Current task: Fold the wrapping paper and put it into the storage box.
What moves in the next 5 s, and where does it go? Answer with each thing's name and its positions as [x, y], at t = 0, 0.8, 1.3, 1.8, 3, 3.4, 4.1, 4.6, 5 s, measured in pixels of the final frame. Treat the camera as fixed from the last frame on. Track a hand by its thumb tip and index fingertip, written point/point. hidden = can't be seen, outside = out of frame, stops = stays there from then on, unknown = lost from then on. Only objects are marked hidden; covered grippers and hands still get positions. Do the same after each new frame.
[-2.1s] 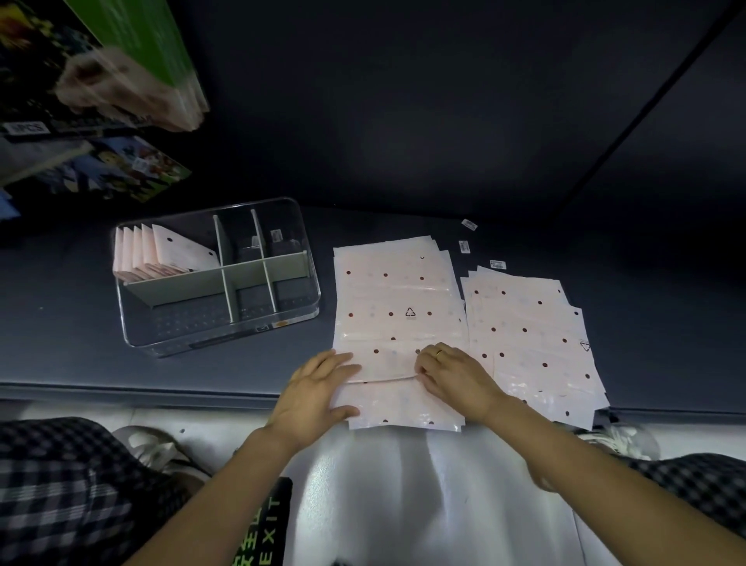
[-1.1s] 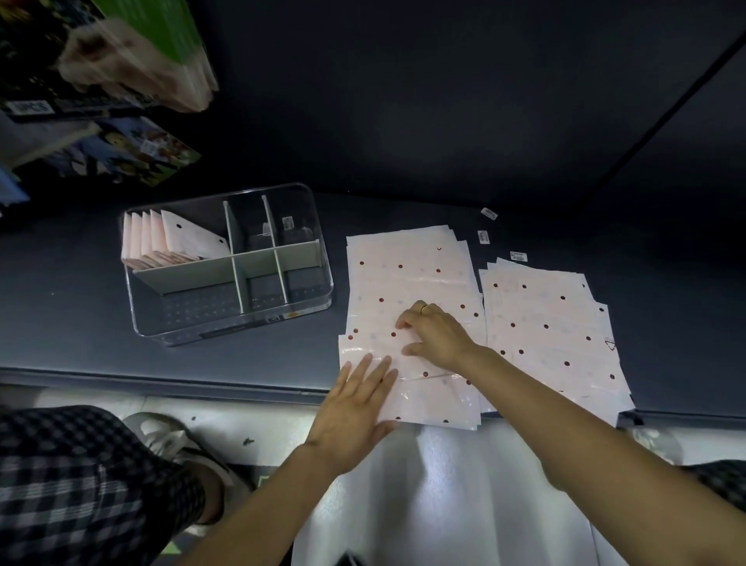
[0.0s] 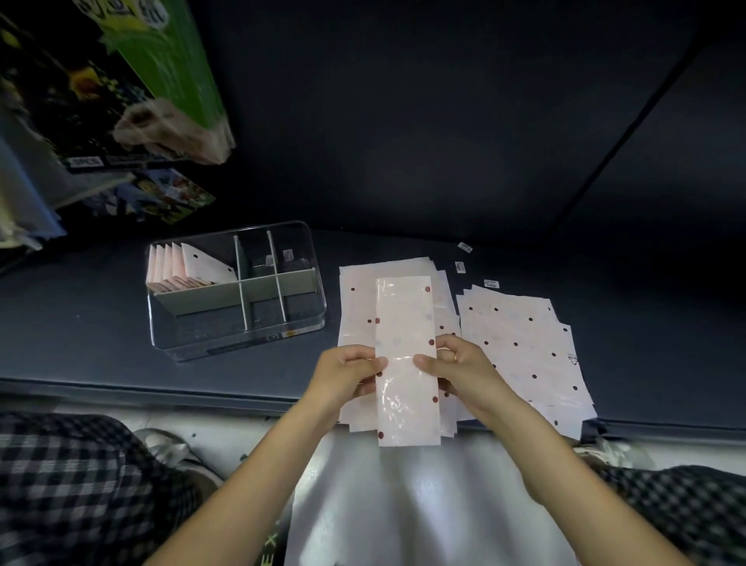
pink dotted wrapping sheet: [406, 361] [403, 381] [391, 388] [379, 339] [198, 257] [212, 262] stops
pink dotted wrapping sheet: hidden hidden hidden [391, 392] [391, 392] [391, 392] [397, 353] [394, 342] [379, 318]
left hand: [385, 362]/[388, 363] [363, 342]/[377, 337] [390, 350]/[396, 356] [349, 332]/[353, 331] [187, 290]/[185, 280] [265, 304]/[269, 299] [344, 410]/[352, 410] [338, 330]/[341, 327] [357, 350]/[360, 327]
right hand: [413, 357]/[417, 351] [428, 352]/[420, 356] [402, 353]/[389, 348] [409, 318]/[401, 322] [187, 260]/[200, 268] [299, 294]/[296, 292] [434, 414]/[427, 416] [428, 342]/[431, 339] [412, 302]/[412, 305]

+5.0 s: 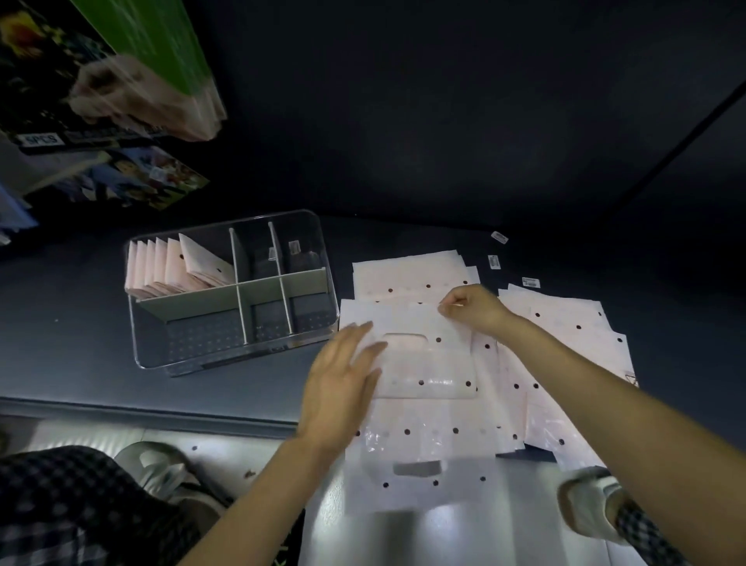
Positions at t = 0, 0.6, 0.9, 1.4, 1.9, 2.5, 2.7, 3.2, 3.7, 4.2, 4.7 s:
pink dotted wrapping sheet: [408, 349] [401, 350] [406, 358] [418, 362] [406, 395] [405, 397] [405, 397] [434, 388] [430, 415] [444, 489] [420, 486]
left hand: [376, 372]/[380, 344] [396, 440]/[385, 391] [389, 440]/[385, 384] [366, 434]/[357, 381] [360, 415]/[360, 388] [394, 456]/[397, 425] [394, 460]/[396, 423] [359, 374]/[364, 377] [393, 393]/[404, 404] [383, 416]/[397, 424] [392, 411]/[401, 426]
right hand: [439, 308]/[440, 311] [430, 324]/[426, 311] [430, 444]/[436, 396] [444, 424]/[435, 405] [447, 399]/[444, 402] [411, 371]/[408, 348] [406, 384]/[404, 356] [433, 373]/[442, 374] [445, 399]/[446, 402] [469, 429]/[465, 434] [466, 427]/[446, 442]

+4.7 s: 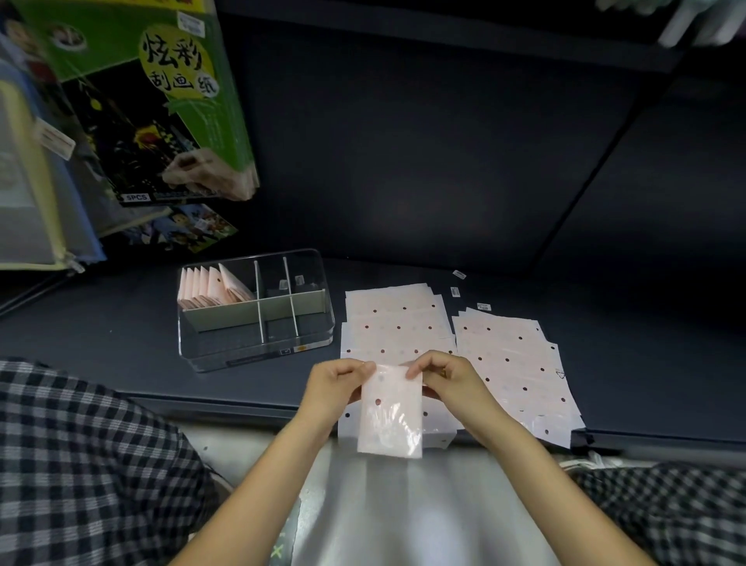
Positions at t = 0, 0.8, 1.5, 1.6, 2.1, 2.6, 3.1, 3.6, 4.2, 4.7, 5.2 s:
pink dotted wrapping sheet: [390, 410] [390, 397] [292, 269] [273, 259] [238, 278] [249, 279] stops
pink dotted wrapping sheet: [396, 344] [396, 344] [396, 344] [396, 344] [396, 344] [396, 344] [398, 383] [399, 396] stops
left hand: [372, 365]/[378, 375] [358, 382]/[362, 389] [235, 286]/[236, 279] [237, 287]/[237, 282] [229, 306]/[225, 291] [338, 360]/[341, 345] [354, 434]/[364, 410] [355, 433]/[336, 412] [344, 379]/[353, 375] [374, 381]/[374, 364] [375, 434]/[375, 392]
right hand: [422, 376]/[407, 377] [411, 376]/[409, 381] [309, 263]/[309, 269] [286, 251]/[286, 257] [232, 278]/[242, 289] [359, 340]/[361, 332] [442, 425]/[434, 414] [441, 413]/[443, 420] [462, 383]/[442, 395] [451, 411]/[454, 375] [443, 421]/[427, 413]

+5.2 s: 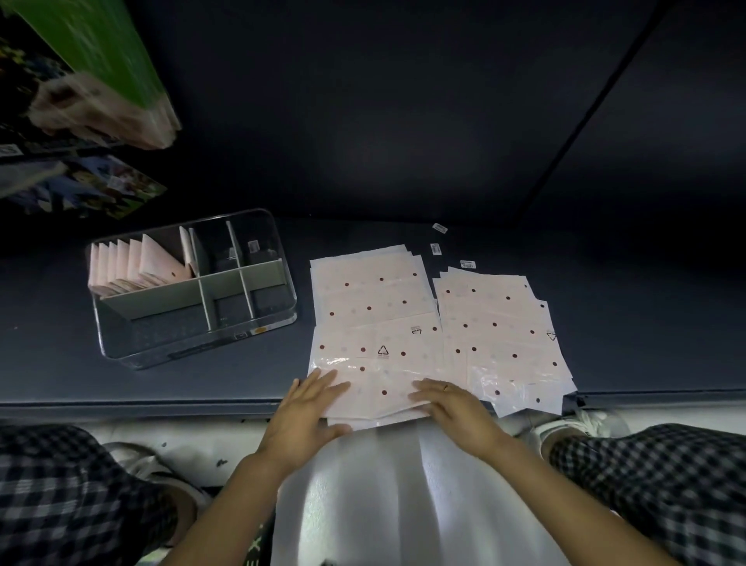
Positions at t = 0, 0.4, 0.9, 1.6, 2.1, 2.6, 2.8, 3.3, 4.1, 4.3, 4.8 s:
pink dotted wrapping sheet: [379, 371] [377, 367] [372, 361] [386, 350] [389, 365] [381, 401] [363, 402] [325, 336] [200, 238] [193, 248] [180, 253]
left hand: [351, 423]/[349, 375] [318, 368]/[321, 355] [361, 435]/[363, 394] [370, 346]/[374, 351] [353, 365]/[358, 360] [354, 359]/[364, 369] [353, 361]/[357, 371] [288, 343]/[288, 343] [178, 276]/[163, 269] [180, 285]/[160, 270] [248, 305]/[241, 312]
right hand: [427, 401]/[409, 392] [427, 351]/[426, 352] [373, 355]/[372, 332] [386, 344]/[383, 335] [402, 361]/[389, 352] [412, 371]/[393, 378] [406, 357]/[382, 350] [351, 329]/[356, 352] [215, 234]/[206, 239] [200, 242]/[200, 245] [241, 253]/[253, 261]

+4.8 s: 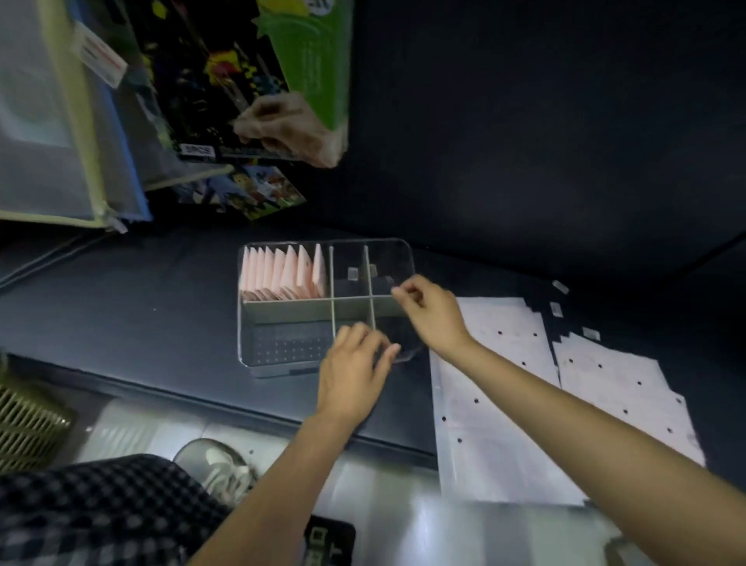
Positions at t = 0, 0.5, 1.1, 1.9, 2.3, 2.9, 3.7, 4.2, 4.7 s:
pink dotted wrapping sheet: [501, 403] [501, 403] [491, 407] [494, 404] [481, 396] [488, 394] [491, 423] [481, 422] [503, 418]
left hand: [394, 345]/[383, 350] [458, 493]/[476, 455] [460, 507]/[467, 454] [456, 410]/[451, 389] [490, 474]/[491, 433] [476, 472]/[482, 421] [454, 421]/[448, 389] [484, 472]/[484, 428] [469, 427]/[467, 419]
right hand: [393, 288]/[399, 297] [560, 528]/[549, 481] [545, 525]/[541, 497] [535, 389]/[537, 393] [532, 355]/[528, 347] [523, 501]/[520, 460] [554, 418]/[540, 405] [499, 421]/[497, 389] [519, 419]/[532, 414]

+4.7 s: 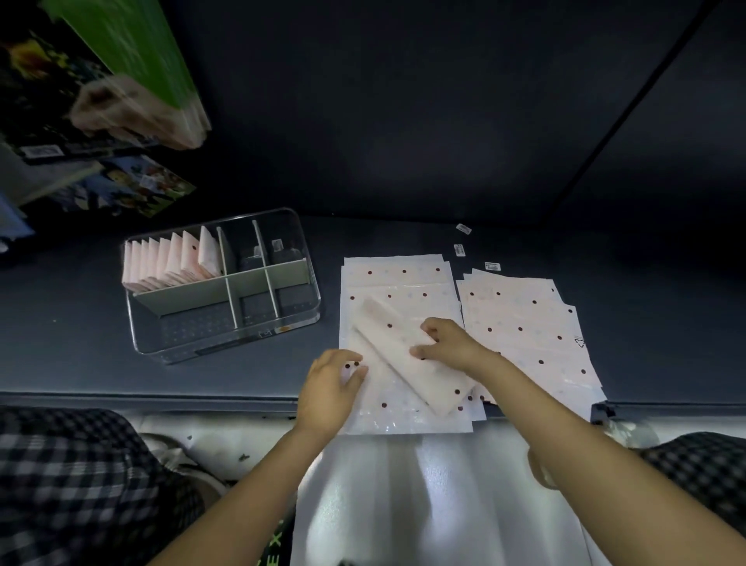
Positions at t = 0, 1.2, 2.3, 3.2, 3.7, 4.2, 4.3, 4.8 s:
pink dotted wrapping sheet: [411, 355] [397, 384] [342, 351] [237, 240] [216, 245] stops
left hand: [362, 365]/[362, 360] [365, 385]/[374, 379] [335, 335]/[336, 332] [191, 269]/[192, 262] [200, 275]/[203, 262] [351, 373]/[349, 350] [360, 430]/[369, 370] [357, 421]/[364, 417]
right hand: [409, 350]/[418, 343] [413, 383]/[404, 379] [354, 330]/[349, 338] [245, 239]/[238, 237] [198, 238]/[223, 260] [361, 323]/[367, 315] [405, 388]/[411, 351] [439, 427]/[433, 391]

